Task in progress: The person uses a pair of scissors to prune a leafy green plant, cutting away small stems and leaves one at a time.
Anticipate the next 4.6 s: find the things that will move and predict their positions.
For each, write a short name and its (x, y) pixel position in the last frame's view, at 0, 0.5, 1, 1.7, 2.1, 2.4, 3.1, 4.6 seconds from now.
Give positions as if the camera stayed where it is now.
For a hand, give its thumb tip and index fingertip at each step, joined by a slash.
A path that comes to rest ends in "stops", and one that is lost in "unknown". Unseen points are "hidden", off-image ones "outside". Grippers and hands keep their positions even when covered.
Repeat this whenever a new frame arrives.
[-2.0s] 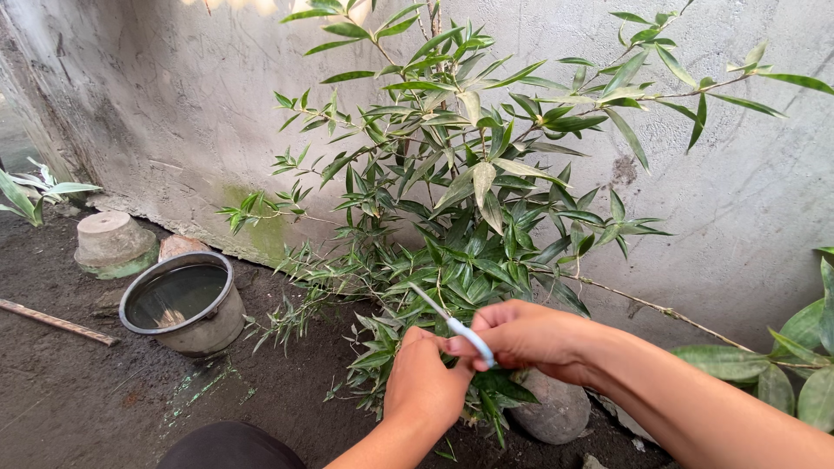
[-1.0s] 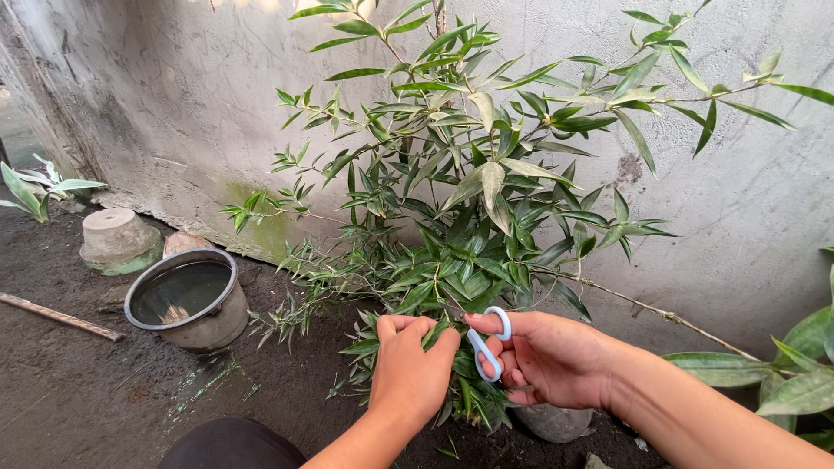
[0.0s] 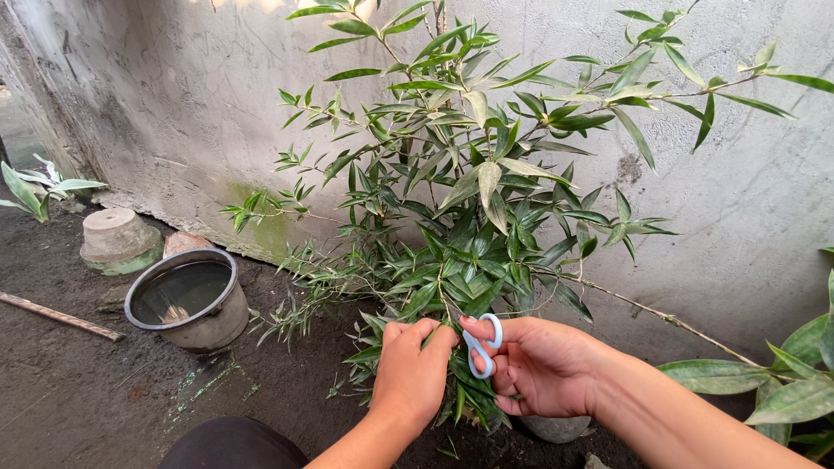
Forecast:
small scissors with light blue handles: (474, 334) (473, 332) (495, 304) (492, 310) (494, 312) (510, 307) (498, 262) (501, 318)
left hand: (447, 331)/(448, 339) (451, 334)/(450, 339) (453, 338)/(442, 336) (515, 366)/(491, 354) (543, 389)/(515, 381) (461, 314)/(453, 314) (455, 298)/(452, 286) (444, 291)/(441, 281)
right hand: (469, 319)/(491, 358) (468, 318)/(487, 353) (485, 301)/(498, 326) (482, 323)/(511, 337) (512, 336)/(517, 307) (511, 330)/(519, 305) (496, 278)/(503, 293) (491, 306)/(498, 330)

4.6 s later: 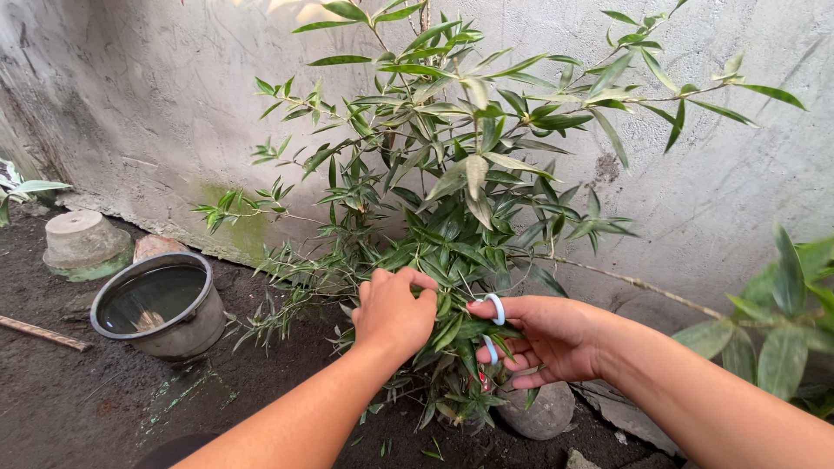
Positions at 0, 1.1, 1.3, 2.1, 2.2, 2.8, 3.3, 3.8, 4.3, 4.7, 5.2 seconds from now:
small scissors with light blue handles: (485, 319) (500, 314) (501, 308) (480, 323) (484, 326) (507, 359) (501, 348) (502, 349) (505, 346) stops
left hand: (427, 293)/(424, 283) (458, 319)/(445, 279) (462, 340)/(447, 322) (495, 423)/(480, 385) (502, 431)/(488, 385) (493, 439)/(489, 396) (496, 440)/(491, 400) (493, 437)/(493, 398) (492, 433)/(492, 395) stops
right hand: (475, 308)/(482, 332) (489, 320)/(502, 343) (489, 319)/(509, 340) (476, 350)/(495, 334) (478, 350)/(497, 335) (509, 343)/(521, 392) (499, 334)/(512, 381) (497, 341)/(520, 367) (504, 334)/(523, 366) (506, 330)/(519, 364) (497, 323)/(502, 375)

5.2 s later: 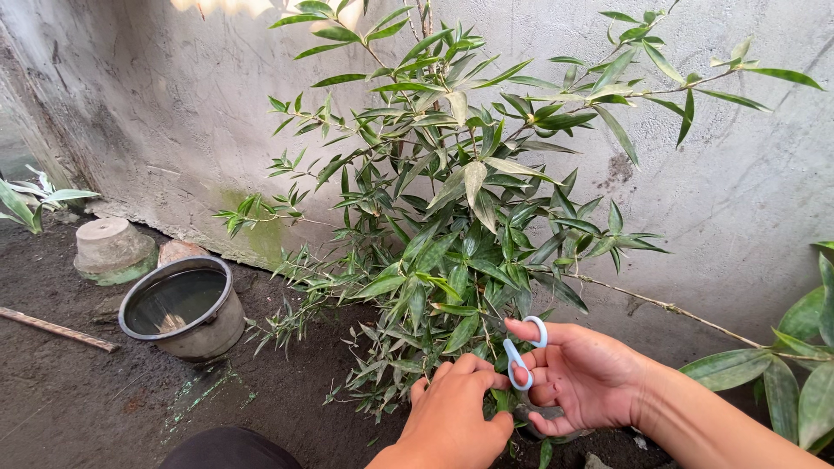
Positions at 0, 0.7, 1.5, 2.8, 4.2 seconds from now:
small scissors with light blue handles: (516, 340) (514, 344) (514, 346) (530, 319) (528, 314)
left hand: (504, 425)/(504, 393) (505, 424)/(502, 393) (507, 424)/(500, 397) (500, 371)/(488, 356) (497, 329)/(483, 340)
right hand: (510, 322)/(515, 373) (515, 332)/(528, 366) (518, 329)/(524, 365) (523, 329)/(536, 347) (521, 315)/(508, 338)

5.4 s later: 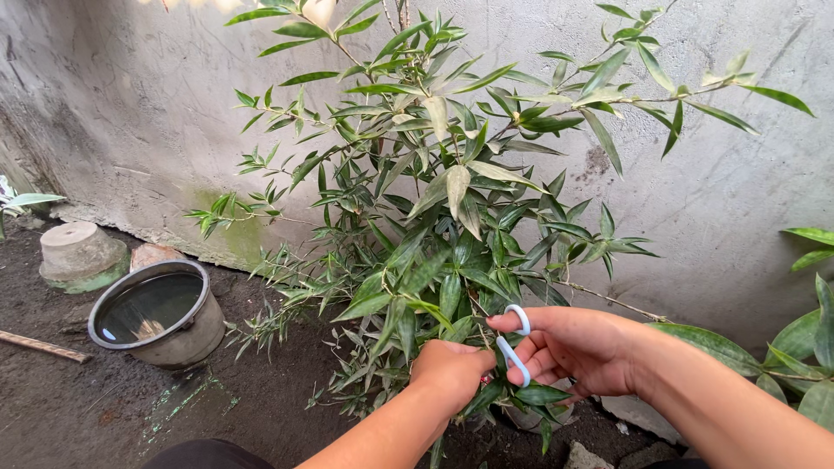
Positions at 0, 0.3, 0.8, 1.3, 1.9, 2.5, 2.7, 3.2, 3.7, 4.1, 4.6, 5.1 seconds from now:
small scissors with light blue handles: (506, 335) (504, 339) (501, 345) (503, 348) (503, 326) (524, 305) (523, 305) (492, 309) (513, 256) (475, 292) (466, 301) (461, 301)
left hand: (493, 360)/(485, 369) (499, 361)/(487, 369) (498, 360)/(489, 375) (494, 362)/(489, 376) (487, 349)/(481, 360) (408, 281)/(436, 296) (366, 257)/(390, 279) (404, 210)/(429, 260) (342, 178)/(413, 178) (412, 264)/(411, 237) (356, 295)/(356, 268) (417, 299)/(396, 298)
right hand: (495, 323)/(520, 362) (493, 329)/(522, 370) (486, 339)/(503, 368) (491, 347)/(500, 360) (494, 320)/(508, 358) (513, 303)/(516, 328) (510, 298)/(520, 325) (476, 306)/(489, 329) (502, 268)/(516, 285) (465, 287)/(470, 313) (475, 282)/(460, 332) (471, 282)/(446, 337)

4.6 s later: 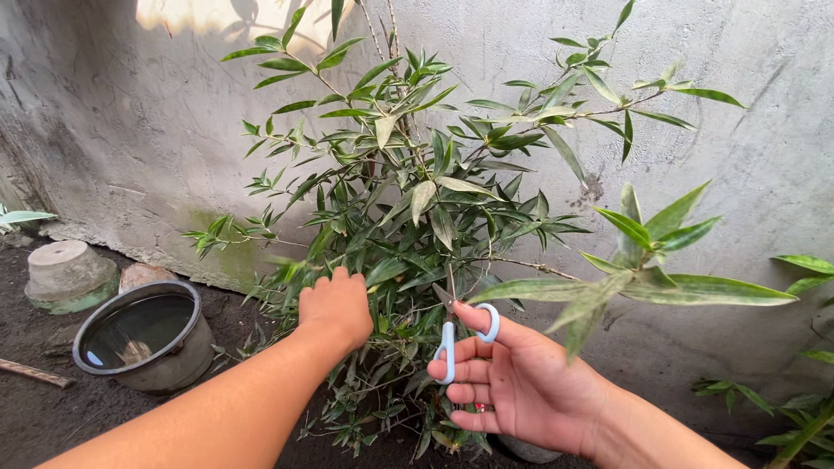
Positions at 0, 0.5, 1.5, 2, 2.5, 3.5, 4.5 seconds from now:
small scissors with light blue handles: (459, 326) (454, 326) (474, 303) (478, 300) (483, 316) (489, 361) (492, 344)
left hand: (352, 318)/(353, 290) (412, 322)/(392, 321) (458, 198)/(437, 207) (438, 189)/(413, 179) (447, 203)/(463, 214) (437, 328)/(427, 314) (481, 347)/(475, 343)
right hand: (468, 307)/(452, 357) (464, 307)/(439, 362) (480, 283)/(453, 331) (484, 283)/(464, 327) (488, 299)/(470, 340) (484, 353)/(497, 401) (482, 341)/(489, 364)

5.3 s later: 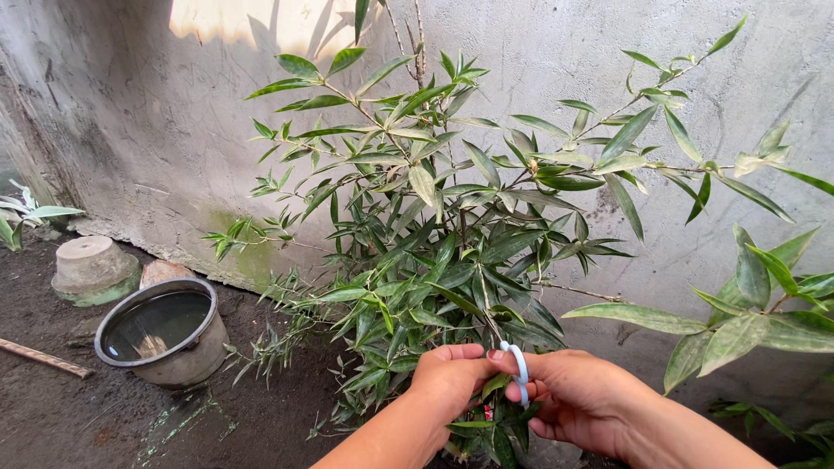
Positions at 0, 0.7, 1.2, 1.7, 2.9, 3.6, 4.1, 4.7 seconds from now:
small scissors with light blue handles: (509, 357) (512, 361) (524, 354) (513, 335) (498, 317) (511, 366) (525, 362) (510, 340)
left hand: (497, 361)/(480, 353) (483, 342)/(456, 322) (461, 303)/(465, 308) (452, 281)/(460, 301) (455, 304)/(451, 320) (447, 304)/(450, 322) (464, 313)/(458, 252) (452, 327)/(447, 299)
right hand: (499, 358)/(509, 376) (501, 357)/(517, 395) (517, 347)/(533, 395) (500, 344)/(538, 352) (510, 339)/(532, 324) (506, 392)/(542, 384) (531, 356)/(526, 403) (511, 326)/(507, 373)

